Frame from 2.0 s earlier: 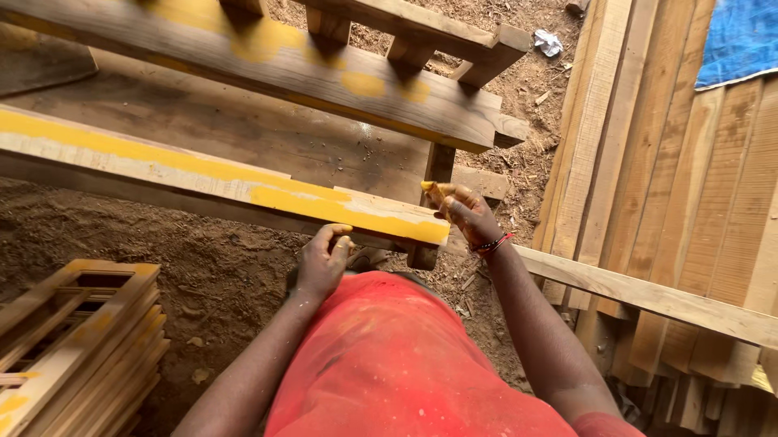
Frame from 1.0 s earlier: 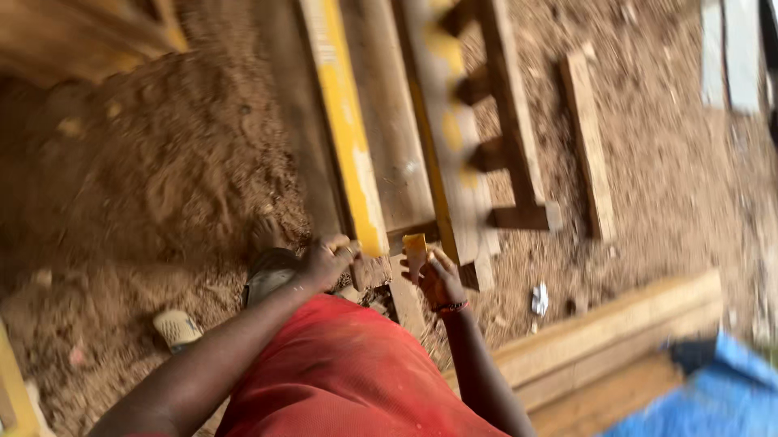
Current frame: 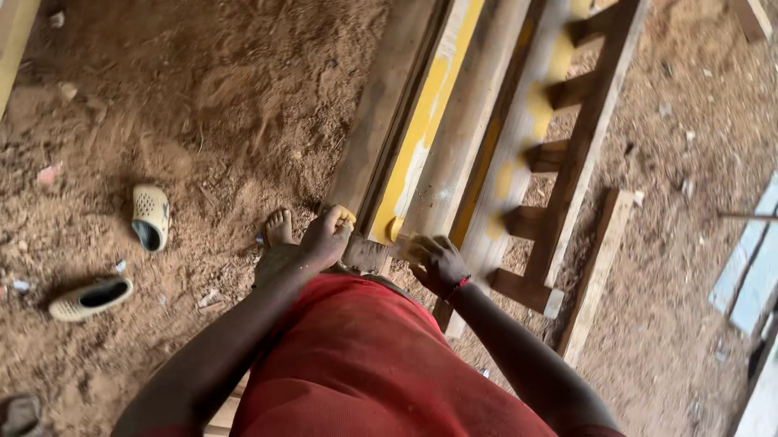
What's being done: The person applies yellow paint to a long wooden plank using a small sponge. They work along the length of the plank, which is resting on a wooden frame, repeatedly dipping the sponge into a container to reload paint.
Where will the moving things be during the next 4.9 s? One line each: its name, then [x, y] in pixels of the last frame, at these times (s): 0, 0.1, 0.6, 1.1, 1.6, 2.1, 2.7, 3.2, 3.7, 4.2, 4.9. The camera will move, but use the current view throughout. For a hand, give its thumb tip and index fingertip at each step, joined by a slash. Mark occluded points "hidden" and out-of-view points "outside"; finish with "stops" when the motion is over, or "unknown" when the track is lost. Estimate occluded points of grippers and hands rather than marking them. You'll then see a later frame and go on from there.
small flat paint applicator with yellow edge: [410, 246] [400, 240] [372, 221] [373, 239] [392, 222] [405, 199] [411, 196] [424, 161] [415, 172] [420, 201] [455, 179]
left hand: [349, 224]/[349, 221] [349, 221]/[349, 220] [341, 211]/[342, 208] [344, 215]/[344, 212] [348, 218]/[347, 217] [342, 234]/[342, 232] [321, 257]/[319, 255] [317, 256]/[316, 251] [333, 223]/[335, 219] [387, 181]/[389, 179] [417, 178]/[420, 176]
right hand: [409, 266]/[407, 250] [405, 247]/[396, 236] [377, 245]/[372, 232] [385, 248]/[372, 241] [401, 235]/[387, 220] [414, 223]/[404, 214] [421, 209]/[411, 199] [428, 166]/[423, 162] [426, 182]/[409, 173] [428, 208]/[414, 200] [467, 194]/[456, 179]

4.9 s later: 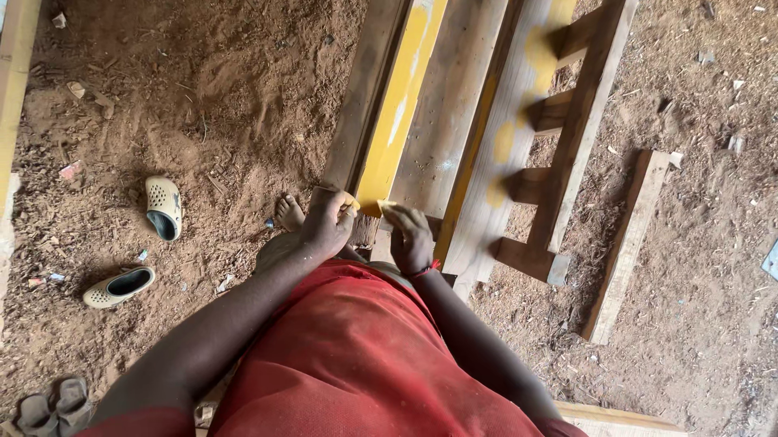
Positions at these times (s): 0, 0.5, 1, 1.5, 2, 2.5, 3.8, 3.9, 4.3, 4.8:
small flat paint applicator with yellow edge: [387, 209] [359, 230] [321, 185] [329, 164] [315, 161] [322, 154] [323, 170] [331, 182] [326, 186] [339, 198]
left hand: [348, 209]/[351, 207] [314, 203]/[316, 200] [322, 210]/[323, 213] [330, 179]/[337, 176] [320, 175]/[320, 188] [328, 174]/[323, 187] [321, 185]/[322, 195] [327, 196]/[327, 207] [323, 197]/[322, 209] [339, 210]/[336, 227]
right hand: [401, 225]/[388, 209] [374, 242]/[363, 229] [331, 194]/[324, 181] [374, 198]/[359, 177] [369, 220]/[357, 188] [363, 208]/[359, 170] [357, 196]/[348, 182] [362, 186]/[358, 161] [364, 195]/[352, 170] [367, 194]/[335, 185]

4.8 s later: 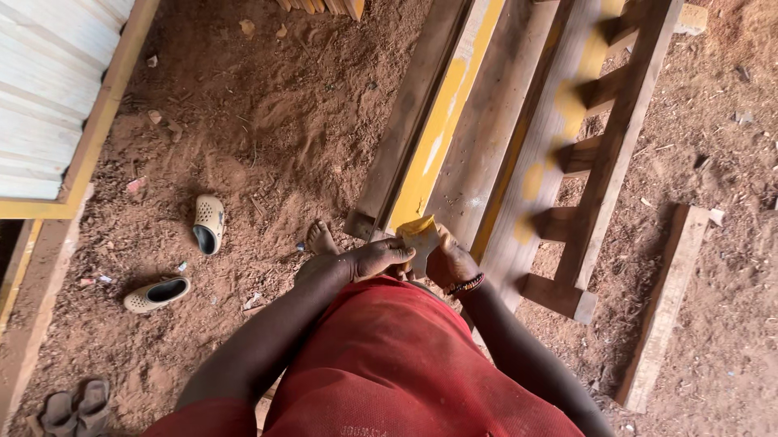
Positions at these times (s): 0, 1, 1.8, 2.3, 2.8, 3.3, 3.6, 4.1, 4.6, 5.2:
small flat paint applicator with yellow edge: [418, 240] [411, 215] [434, 217] [414, 229] [440, 228] [419, 216] [414, 262] [467, 323] [488, 333] outside
left hand: [414, 251]/[410, 266] [370, 253]/[371, 253] [369, 250]/[365, 254] [368, 247]/[365, 248] [362, 244]/[361, 248] [366, 241]/[364, 244] [379, 243]/[382, 247] [419, 264]/[439, 263] [410, 337]/[436, 346] [482, 336]/[518, 331]
right hand: [452, 240]/[417, 228] [421, 230]/[411, 215] [453, 210]/[436, 211] [426, 245]/[411, 229] [449, 246]/[437, 231] [434, 224]/[413, 216] [420, 268]/[409, 261] [468, 335]/[461, 317] [486, 347]/[492, 331] outside

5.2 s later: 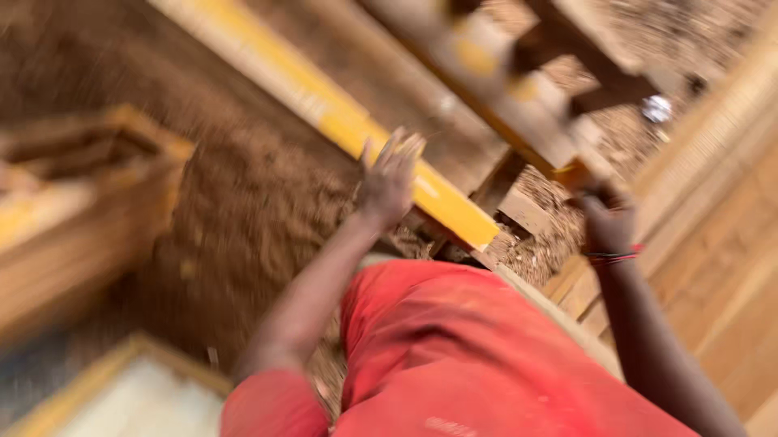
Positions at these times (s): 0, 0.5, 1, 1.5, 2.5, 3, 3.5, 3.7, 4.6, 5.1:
small flat paint applicator with yellow edge: [576, 178] [561, 260] [540, 255] [542, 251] [539, 277] [511, 260] [522, 251] [507, 252] [469, 212] [514, 282]
left hand: [406, 175]/[419, 142] [491, 257]/[485, 250] [504, 222]/[504, 221] [505, 234]/[509, 232] [502, 220]/[514, 224] [496, 203]/[504, 207] [499, 203]/[505, 206] [494, 200]/[500, 204] [509, 184]/[516, 187] [505, 219]/[506, 210]
right hand: [582, 192]/[579, 178] [557, 275]/[568, 256] [546, 271]/[550, 251] [545, 259]/[544, 247] [526, 283]/[535, 278] [509, 273]/[514, 261] [530, 267]/[526, 252] [516, 268]/[507, 252] [464, 226]/[461, 216] [512, 289]/[518, 278]

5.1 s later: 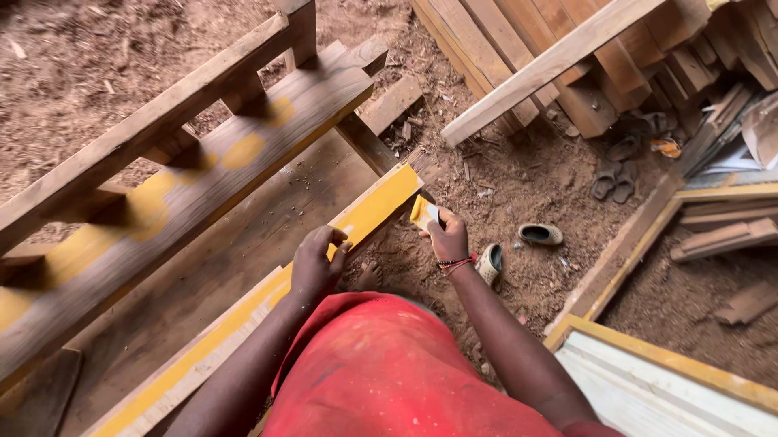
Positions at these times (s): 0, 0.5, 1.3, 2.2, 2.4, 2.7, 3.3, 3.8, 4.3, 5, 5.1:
small flat paint applicator with yellow edge: [425, 215] [410, 189] [395, 152] [374, 267] [369, 305] [391, 311] [354, 221] [357, 214] [363, 196] [362, 225] [368, 225]
left hand: [348, 242]/[340, 237] [382, 242]/[378, 223] [269, 270]/[275, 250] [271, 244]/[256, 186] [295, 210]/[288, 156] [367, 163]/[363, 115] [262, 239]/[260, 237] [277, 257]/[276, 252] [272, 249]/[271, 244] [257, 245]/[259, 236] [259, 248]/[261, 242]
right hand: [431, 221]/[423, 209] [413, 195]/[405, 181] [384, 160]/[389, 157] [369, 270]/[366, 261] [368, 307]/[369, 298] [393, 318]/[391, 301] [368, 227]/[353, 216] [370, 223]/[357, 216] [363, 206]/[365, 204] [375, 240]/[358, 220] [383, 237]/[370, 218]

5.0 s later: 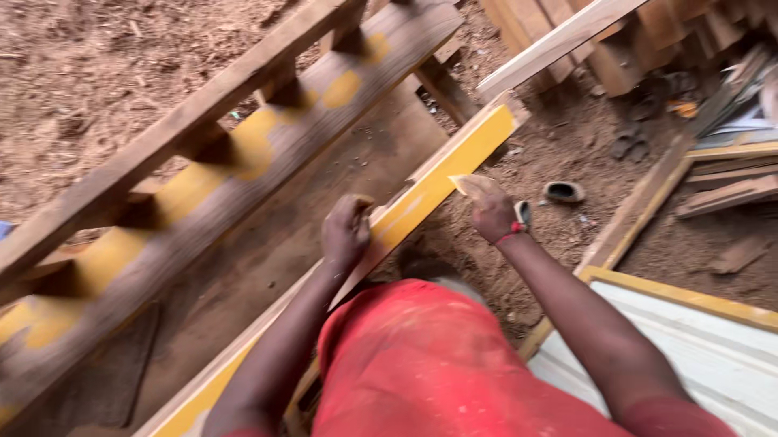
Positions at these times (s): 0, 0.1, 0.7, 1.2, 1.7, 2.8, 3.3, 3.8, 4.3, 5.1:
small flat paint applicator with yellow edge: [462, 185] [460, 185] [478, 152] [440, 187] [424, 171] [410, 240] [443, 246] [422, 238] [412, 222] [409, 207]
left hand: [365, 213]/[368, 204] [369, 216]/[372, 209] [387, 214]/[389, 209] [397, 206]/[398, 199] [352, 211]/[353, 205] [349, 215]/[353, 208] [389, 233]/[396, 233] [376, 267]/[374, 268] [355, 305]/[342, 324] [338, 338]/[340, 335]
right hand: [476, 200]/[458, 180] [478, 196]/[463, 177] [489, 163]/[478, 159] [451, 194]/[444, 187] [441, 179]/[424, 170] [418, 243]/[406, 236] [453, 249]/[443, 236] [434, 243]/[424, 227] [418, 228]/[412, 208] [416, 218]/[406, 207]

